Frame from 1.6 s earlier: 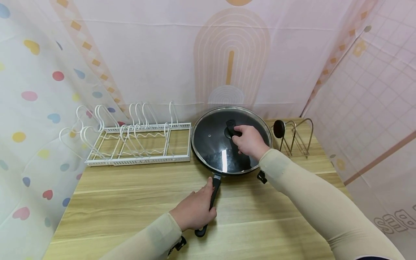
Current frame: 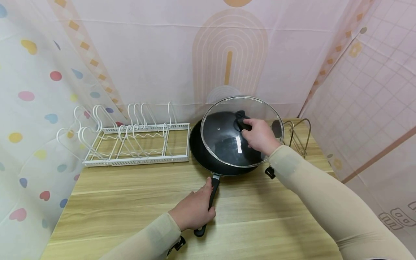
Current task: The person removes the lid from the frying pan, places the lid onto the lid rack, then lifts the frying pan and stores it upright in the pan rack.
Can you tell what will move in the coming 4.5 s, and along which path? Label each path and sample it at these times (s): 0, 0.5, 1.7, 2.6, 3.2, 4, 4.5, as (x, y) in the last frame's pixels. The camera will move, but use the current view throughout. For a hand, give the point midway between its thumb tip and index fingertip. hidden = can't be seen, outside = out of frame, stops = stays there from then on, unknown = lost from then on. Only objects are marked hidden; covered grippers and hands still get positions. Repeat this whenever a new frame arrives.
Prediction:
glass pan lid with black handle: (242, 131) (247, 128) (261, 124) (273, 121) (281, 119) (292, 116) (299, 115)
right hand: (233, 125) (238, 123) (251, 120) (260, 118) (267, 116) (276, 115) (282, 114)

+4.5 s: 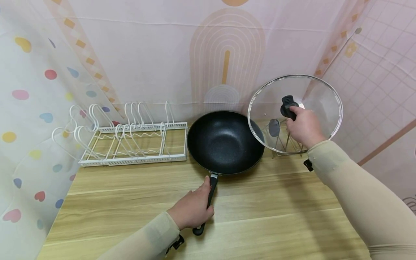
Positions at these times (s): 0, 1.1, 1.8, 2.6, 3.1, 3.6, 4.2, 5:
glass pan lid with black handle: (295, 114) (305, 111) (313, 110) (322, 108) (324, 107) (326, 104) (330, 100) (336, 97)
right hand: (279, 113) (288, 112) (294, 111) (301, 110) (302, 109) (302, 108) (303, 107) (305, 107)

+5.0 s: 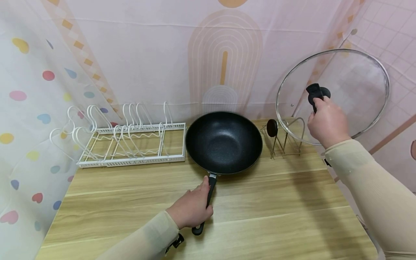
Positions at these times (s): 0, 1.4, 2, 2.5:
glass pan lid with black handle: (332, 97) (329, 102) (327, 103) (327, 105)
left hand: (200, 190) (232, 160) (252, 139) (265, 130)
right hand: (303, 107) (298, 111) stops

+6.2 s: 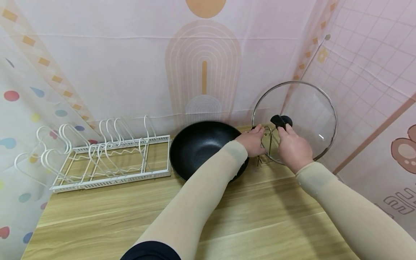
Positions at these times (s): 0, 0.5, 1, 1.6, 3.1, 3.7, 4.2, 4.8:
glass pan lid with black handle: (294, 123) (292, 125) (291, 125) (290, 125) (283, 122) (282, 122) stops
right hand: (271, 134) (270, 136) (270, 134) (269, 135) (259, 139) (258, 138) (256, 138) (255, 140)

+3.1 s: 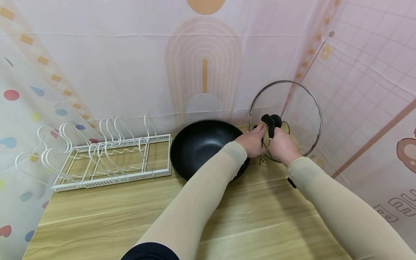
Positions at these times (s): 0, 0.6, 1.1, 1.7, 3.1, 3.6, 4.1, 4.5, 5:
glass pan lid with black handle: (285, 121) (284, 121) (283, 121) (282, 121) (278, 121) stops
right hand: (261, 138) (259, 137) (258, 137) (256, 139) (253, 140) stops

